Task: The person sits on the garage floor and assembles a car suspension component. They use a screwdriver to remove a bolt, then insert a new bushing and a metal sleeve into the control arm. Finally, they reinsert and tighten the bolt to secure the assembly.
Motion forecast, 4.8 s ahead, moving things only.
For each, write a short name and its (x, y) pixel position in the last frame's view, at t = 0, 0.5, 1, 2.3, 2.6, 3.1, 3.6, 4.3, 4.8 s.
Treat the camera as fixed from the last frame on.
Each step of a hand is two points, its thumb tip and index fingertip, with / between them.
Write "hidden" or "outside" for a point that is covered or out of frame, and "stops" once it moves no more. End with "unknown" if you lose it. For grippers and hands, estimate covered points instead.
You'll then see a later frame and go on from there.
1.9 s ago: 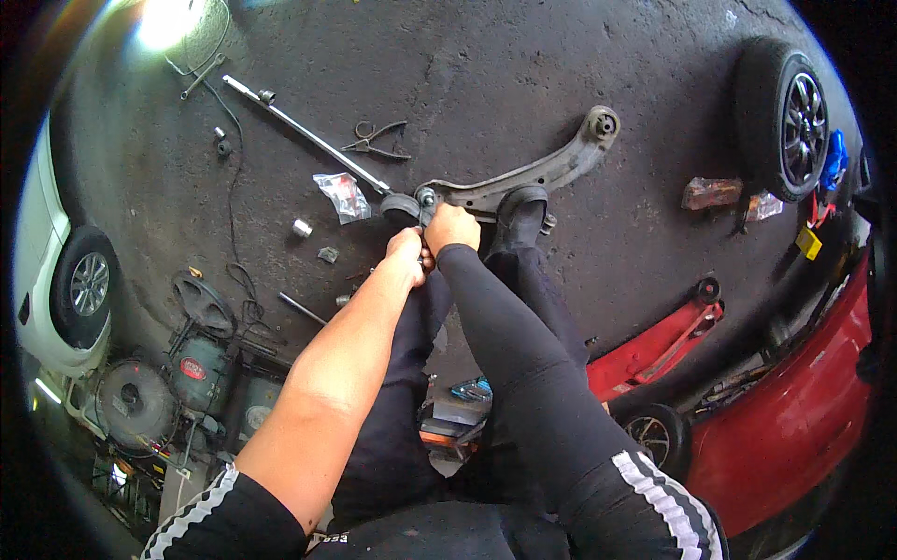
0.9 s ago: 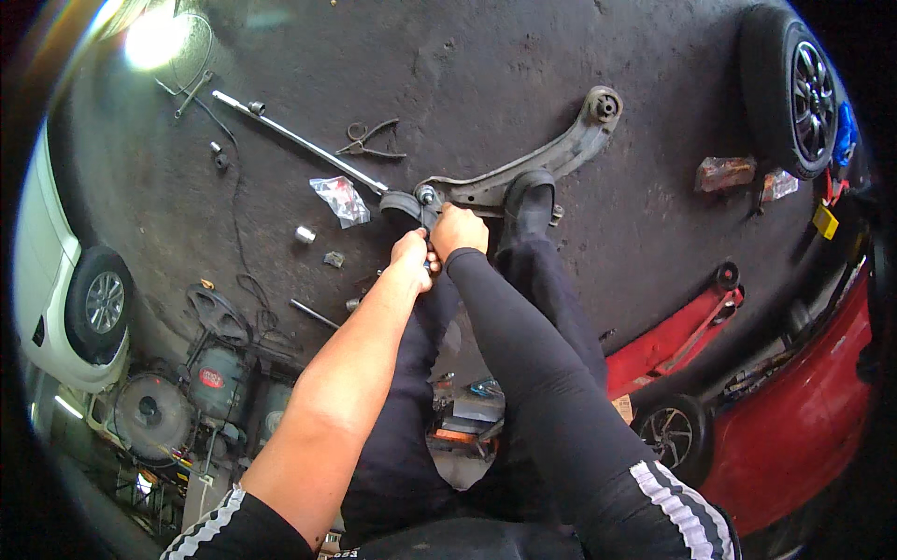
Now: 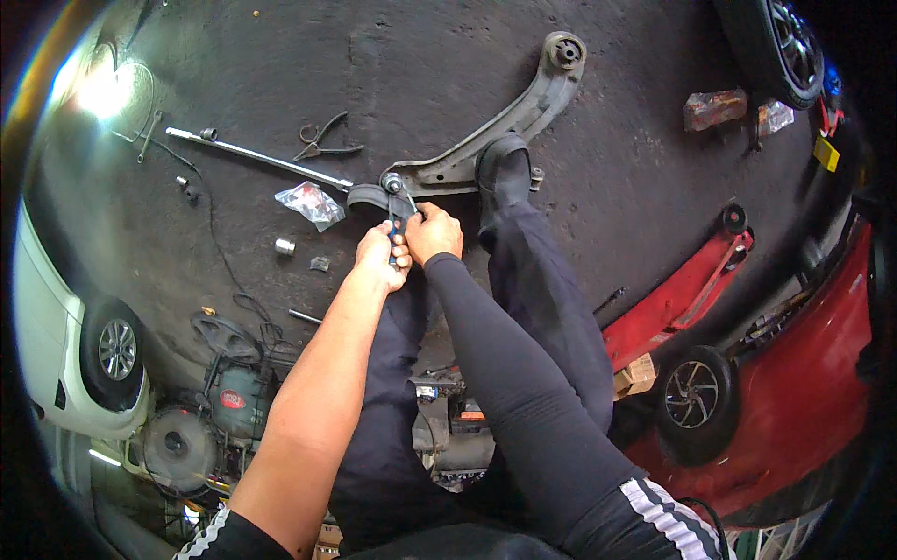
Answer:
right hand: (417, 217)/(420, 209) (410, 208)/(419, 206) (411, 206)/(418, 206) (412, 181)/(414, 176) (408, 183)/(411, 176) (415, 186)/(419, 181) (397, 194)/(402, 190) (392, 206)/(401, 202) (412, 195)/(421, 188)

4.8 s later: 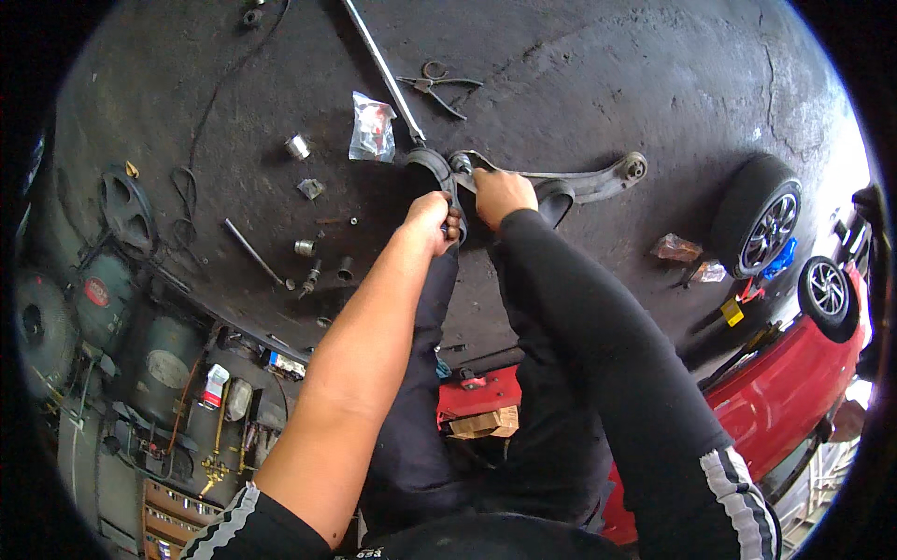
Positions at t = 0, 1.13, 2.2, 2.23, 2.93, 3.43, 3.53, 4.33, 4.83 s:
metal suspension control arm: (568, 183) (568, 183) (568, 183) (568, 183) (568, 183) (568, 183) (568, 183) (548, 175) (562, 235)
blue-handled screwdriver: (448, 206) (423, 158) (423, 155) (423, 155) (432, 156) (423, 153) (424, 153) (374, 182) hidden
red-handled screwdriver: hidden (516, 239) (541, 245) (540, 245) (548, 242) (557, 234) (559, 232) (576, 217) (576, 217)
left hand: (447, 195)/(450, 202) (418, 162)/(408, 149) (421, 157)/(409, 148) (421, 158)/(409, 149) (428, 159)/(418, 150) (416, 156)/(408, 147) (414, 158)/(410, 145) (366, 203)/(350, 177) (490, 292)/(503, 206)
right hand: (480, 187)/(484, 185) (446, 204)/(441, 196) (457, 207)/(452, 203) (457, 206)/(452, 203) (474, 202)/(472, 196) (481, 190)/(482, 188) (489, 182)/(493, 178) (471, 176)/(485, 149) (522, 226)/(567, 183)

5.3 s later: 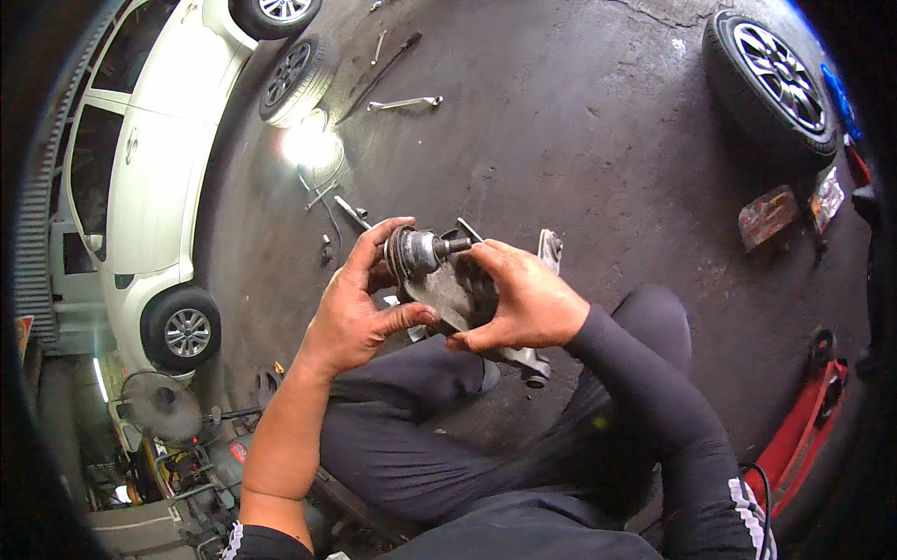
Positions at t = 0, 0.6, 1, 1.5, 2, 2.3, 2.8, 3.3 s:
metal suspension control arm: (469, 294) (452, 287) (446, 294) (452, 300) (453, 309) (447, 320) (397, 272) (385, 199)
left hand: (440, 323)/(406, 224) (422, 314)/(370, 274) (422, 330)/(366, 281) (431, 366)/(390, 268) (443, 364)/(414, 271) (439, 358)/(409, 264) (387, 246)/(382, 233) (349, 225)/(350, 227)
right hand: (463, 338)/(462, 260) (471, 323)/(443, 272) (468, 334)/(440, 278) (438, 324)/(422, 264) (434, 327)/(429, 281) (427, 316)/(429, 275) (448, 323)/(471, 221) (423, 226)/(448, 160)

